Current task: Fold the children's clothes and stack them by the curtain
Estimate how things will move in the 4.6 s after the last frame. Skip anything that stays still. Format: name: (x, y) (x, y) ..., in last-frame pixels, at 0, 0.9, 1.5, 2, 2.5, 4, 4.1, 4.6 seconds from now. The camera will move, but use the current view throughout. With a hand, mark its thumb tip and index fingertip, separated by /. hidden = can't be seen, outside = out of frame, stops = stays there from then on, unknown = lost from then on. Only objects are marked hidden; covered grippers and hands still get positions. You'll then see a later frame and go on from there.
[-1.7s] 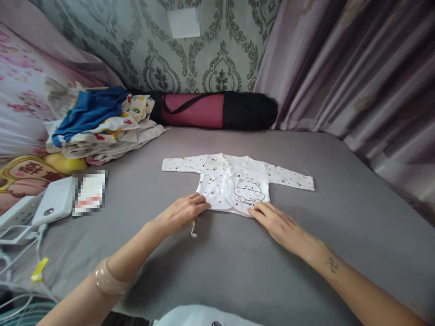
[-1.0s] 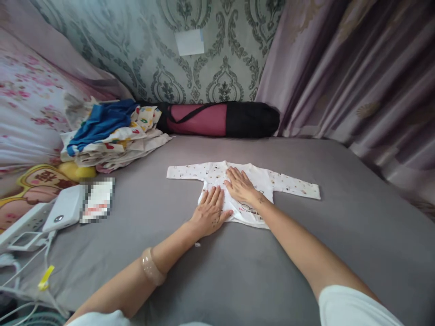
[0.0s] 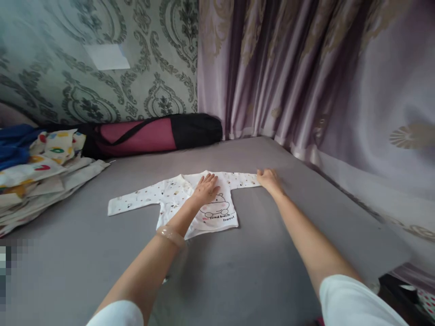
left hand: (218, 187)/(217, 178) (230, 184)/(222, 173) (187, 171)/(193, 176) (195, 181)/(195, 177) (190, 185)/(194, 178) (198, 188)/(196, 179) stops
right hand: (256, 171)/(260, 172) (254, 159)/(258, 159) (199, 173)/(197, 171) (226, 174)/(222, 170) (215, 183)/(218, 173) (210, 187)/(212, 175) (213, 187)/(215, 175) (219, 182)/(222, 171)

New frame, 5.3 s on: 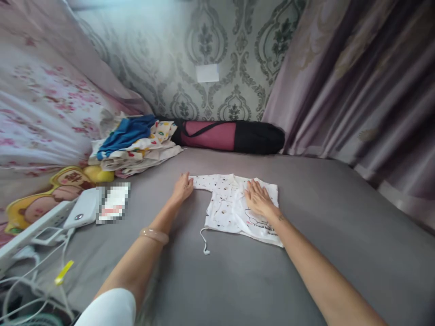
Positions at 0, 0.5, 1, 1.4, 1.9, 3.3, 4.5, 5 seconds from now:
left hand: (192, 180)/(191, 174) (183, 179)/(179, 182) (186, 174)/(182, 173) (179, 177)/(180, 175) (214, 188)/(216, 178) (192, 166)/(191, 168) (220, 182)/(223, 177) (219, 184)/(223, 178)
right hand: (244, 192)/(247, 183) (231, 188)/(234, 180) (209, 183)/(214, 175) (208, 185)/(211, 177) (214, 182)/(217, 173) (247, 171)/(241, 171) (251, 185)/(246, 176) (253, 188)/(248, 183)

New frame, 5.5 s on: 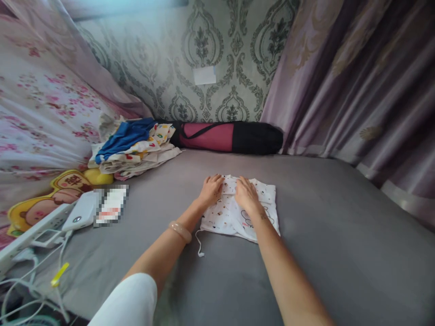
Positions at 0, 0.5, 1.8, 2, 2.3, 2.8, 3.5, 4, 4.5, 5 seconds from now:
left hand: (221, 185)/(225, 179) (223, 189)/(224, 181) (209, 198)/(211, 191) (208, 197)/(211, 192) (207, 196)/(211, 193) (202, 198)/(210, 192) (204, 199)/(209, 196) (204, 199)/(210, 196) (199, 227)/(203, 217) (197, 229)/(209, 222)
right hand: (241, 188)/(236, 180) (225, 190)/(225, 181) (234, 189)/(239, 180) (223, 188)/(228, 177) (221, 188)/(226, 180) (208, 186)/(216, 178) (245, 196)/(251, 186) (261, 195)/(269, 188) (282, 242)/(278, 229) (278, 248)/(270, 245)

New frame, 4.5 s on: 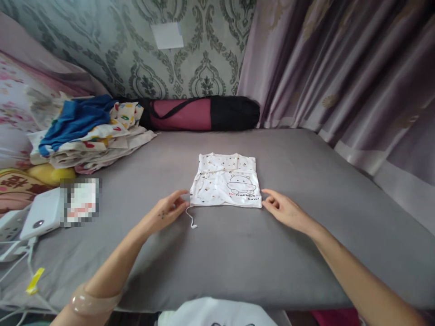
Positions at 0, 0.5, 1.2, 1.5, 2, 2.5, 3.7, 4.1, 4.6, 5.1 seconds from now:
white patterned baby shirt: (226, 181) (226, 179) (226, 178) (227, 178) (227, 169) (228, 164) stops
left hand: (189, 203)/(191, 194) (187, 206)/(198, 197) (192, 198)/(200, 198) (193, 196)/(201, 191) (200, 163)/(201, 163) (202, 152)/(204, 151) (228, 164)/(225, 156) (226, 165)/(221, 158) (209, 166)/(210, 159) (221, 160)/(221, 155)
right hand: (264, 201)/(260, 192) (261, 206)/(254, 205) (262, 197)/(254, 198) (263, 202)/(252, 195) (259, 173)/(256, 172) (253, 154)/(251, 151) (236, 164)/(236, 155) (234, 168)/(235, 159) unknown

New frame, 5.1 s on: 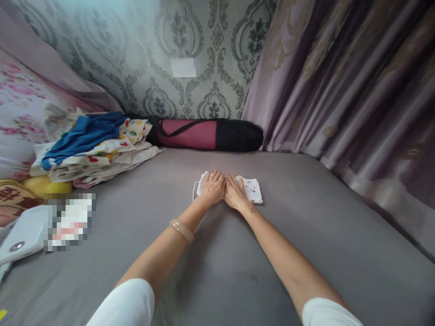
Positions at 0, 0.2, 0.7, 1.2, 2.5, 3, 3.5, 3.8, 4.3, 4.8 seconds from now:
white patterned baby shirt: (230, 188) (230, 188) (230, 188) (230, 188) (230, 188) (230, 188) (230, 188) (231, 189) (232, 187) (217, 184)
left hand: (224, 183)/(224, 177) (223, 186)/(222, 179) (215, 187)/(214, 178) (207, 189)/(207, 179) (198, 188)/(199, 181) (195, 186)/(196, 180) (197, 184)/(197, 186) (212, 187)/(214, 180) (230, 186)/(229, 180) (221, 189)/(223, 178)
right hand: (226, 187)/(225, 178) (224, 188)/(225, 179) (238, 191)/(242, 181) (244, 191)/(246, 180) (203, 186)/(206, 176) (198, 187)/(201, 178) (263, 188)/(266, 188) (255, 189)/(259, 194) (253, 184)/(257, 187) (220, 172)/(222, 175)

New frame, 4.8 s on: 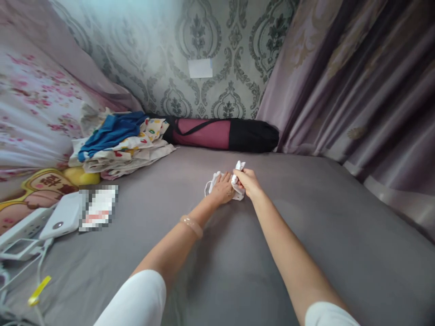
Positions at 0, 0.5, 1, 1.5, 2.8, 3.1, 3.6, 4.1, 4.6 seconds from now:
left hand: (233, 189)/(235, 178) (209, 180)/(213, 183) (221, 181)/(216, 186) (212, 182)/(211, 184) (207, 182)/(206, 175) (205, 184)/(205, 177) (201, 185)/(206, 185) stops
right hand: (233, 171)/(234, 175) (217, 179)/(219, 180) (230, 177)/(228, 172) (235, 176)/(231, 173) (225, 186)/(226, 177) (215, 179)/(220, 169) (208, 185)/(215, 180) (217, 183)/(215, 180) (237, 175)/(234, 174)

